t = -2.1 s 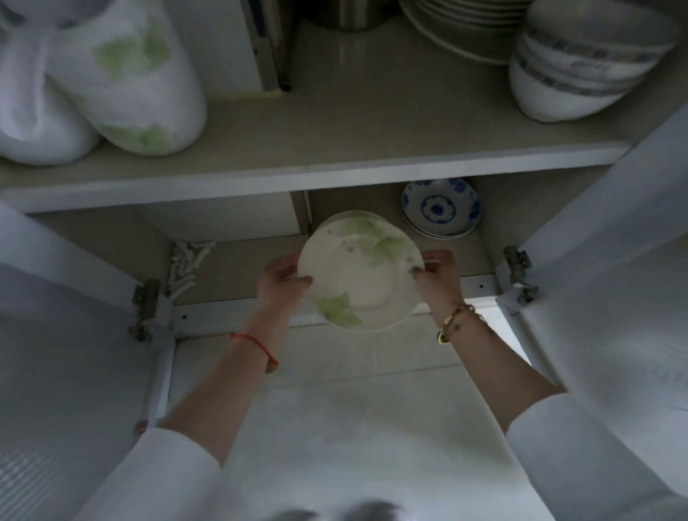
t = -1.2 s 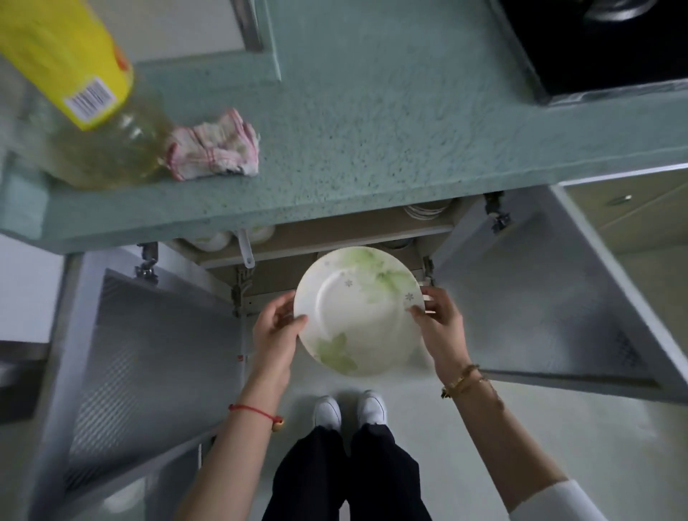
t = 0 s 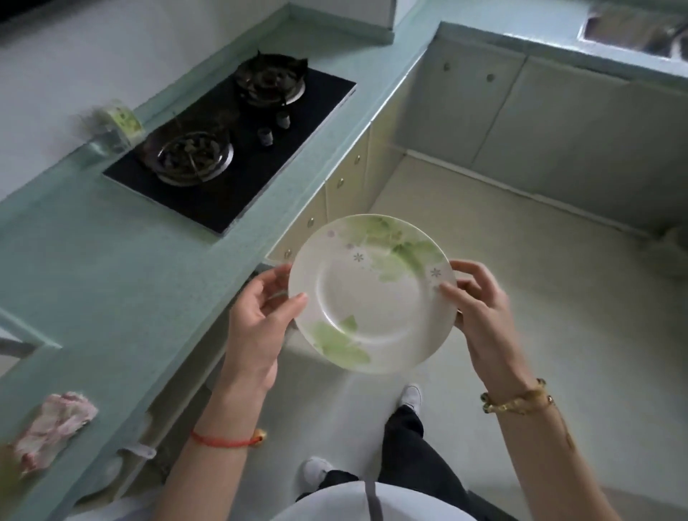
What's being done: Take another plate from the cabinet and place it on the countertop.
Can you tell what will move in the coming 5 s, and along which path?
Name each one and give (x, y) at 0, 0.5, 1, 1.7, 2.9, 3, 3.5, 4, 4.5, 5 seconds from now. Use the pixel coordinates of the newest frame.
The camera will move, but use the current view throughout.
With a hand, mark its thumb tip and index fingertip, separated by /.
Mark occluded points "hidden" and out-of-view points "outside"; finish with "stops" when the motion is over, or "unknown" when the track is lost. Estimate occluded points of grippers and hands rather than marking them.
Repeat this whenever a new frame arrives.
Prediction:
white plate with green leaf pattern: (373, 293) (542, 196) (583, 123) (569, 23) outside outside outside outside outside outside
left hand: (304, 298)/(293, 269) (476, 187)/(475, 159) (533, 108)/(535, 86) (532, 12)/outside outside outside outside outside outside outside
right hand: (438, 287)/(438, 267) (613, 200)/(616, 184) (641, 130)/(645, 118) (613, 24)/(616, 15) outside outside outside outside outside outside

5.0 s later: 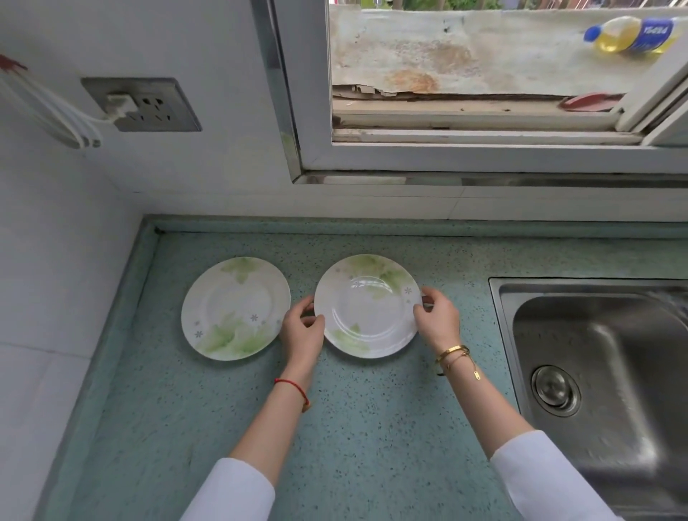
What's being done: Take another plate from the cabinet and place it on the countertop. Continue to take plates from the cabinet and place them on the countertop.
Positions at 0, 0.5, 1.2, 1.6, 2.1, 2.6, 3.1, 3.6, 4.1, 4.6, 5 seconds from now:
left hand: (321, 318)/(313, 295) (293, 335)/(284, 310) outside unknown
right hand: (418, 305)/(422, 290) (411, 325)/(411, 311) outside outside unknown

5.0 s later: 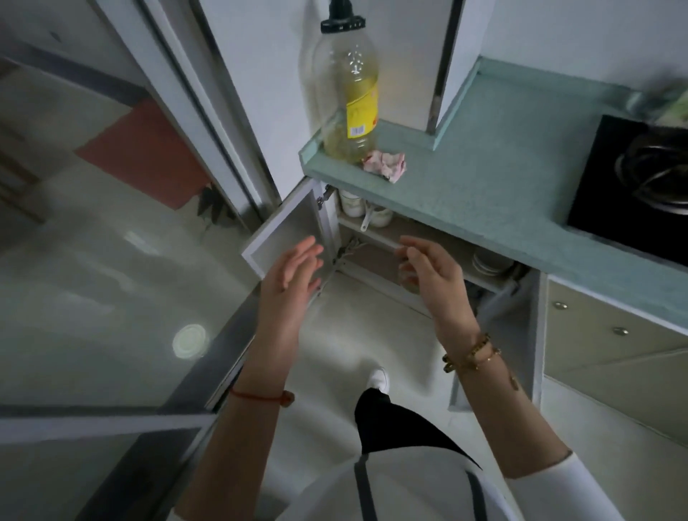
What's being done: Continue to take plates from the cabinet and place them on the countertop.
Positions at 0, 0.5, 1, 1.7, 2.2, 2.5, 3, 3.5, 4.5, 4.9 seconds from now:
white plate with green leaf pattern: (418, 277) (418, 277) (418, 277) (418, 277) (418, 277) (418, 277) (419, 278) (415, 286) (422, 259) (464, 252)
left hand: (314, 258)/(315, 237) (367, 182)/(374, 171) (388, 219)/(396, 212) (395, 265)/(399, 264) (403, 272)/(403, 270) (402, 275)/(403, 268) (402, 276)/(403, 268) (391, 280)/(396, 272) (387, 244)/(397, 228) (424, 226)/(443, 205)
right hand: (410, 252)/(401, 241) (449, 199)/(444, 193) (441, 246)/(439, 241) (434, 286)/(430, 290) (436, 285)/(437, 286) (437, 287)/(438, 287) (436, 289)/(439, 286) (433, 301)/(432, 300) (456, 285)/(461, 281) (501, 294)/(509, 290)

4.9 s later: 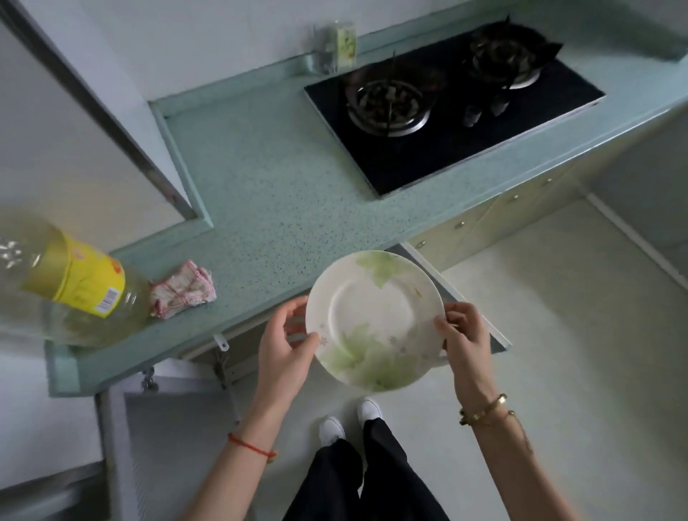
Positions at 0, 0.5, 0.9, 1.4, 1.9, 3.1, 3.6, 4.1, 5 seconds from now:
white plate with green leaf pattern: (375, 320) (556, 352) outside outside outside outside outside outside outside
left hand: (317, 336)/(311, 301) (483, 328)/(492, 286) outside outside outside outside outside outside outside
right hand: (436, 321)/(439, 314) (643, 393)/(655, 386) outside outside outside outside outside outside outside

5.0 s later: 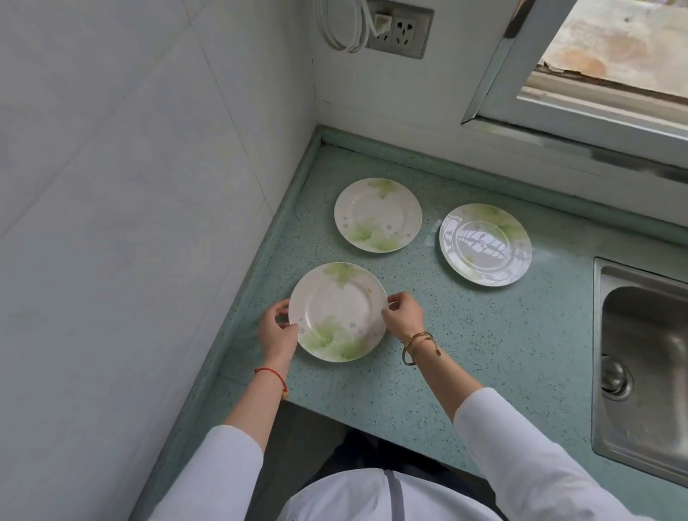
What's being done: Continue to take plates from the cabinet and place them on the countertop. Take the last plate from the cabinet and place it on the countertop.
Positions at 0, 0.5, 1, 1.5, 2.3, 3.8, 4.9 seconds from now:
left hand: (295, 328)/(291, 302) (283, 336)/(271, 315) (259, 445)/(240, 424) outside unknown
right hand: (389, 313)/(389, 302) (397, 315)/(395, 307) (381, 358)/(368, 350) outside unknown

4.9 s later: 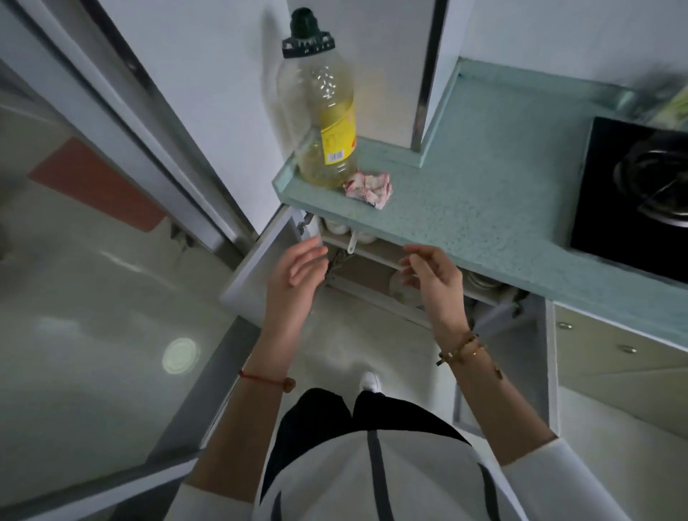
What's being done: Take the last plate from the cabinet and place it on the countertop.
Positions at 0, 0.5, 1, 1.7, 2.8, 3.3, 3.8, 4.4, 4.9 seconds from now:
white plate with green leaf pattern: (404, 288) (404, 288) (404, 288) (410, 287) (405, 298) (393, 311) (396, 297) (461, 325) outside
left hand: (324, 264)/(319, 241) (359, 244)/(362, 227) (377, 264)/(382, 254) (388, 281)/(389, 275) (380, 293)/(388, 287) (364, 302)/(374, 290) (354, 280)/(369, 260) (415, 275)/(446, 257) (652, 486)/outside
right hand: (414, 260)/(405, 254) (435, 261)/(430, 255) (417, 287)/(416, 282) (425, 298)/(427, 295) (424, 309)/(427, 306) (418, 325)/(422, 321) (432, 320)/(436, 314) (501, 387)/(511, 382) outside

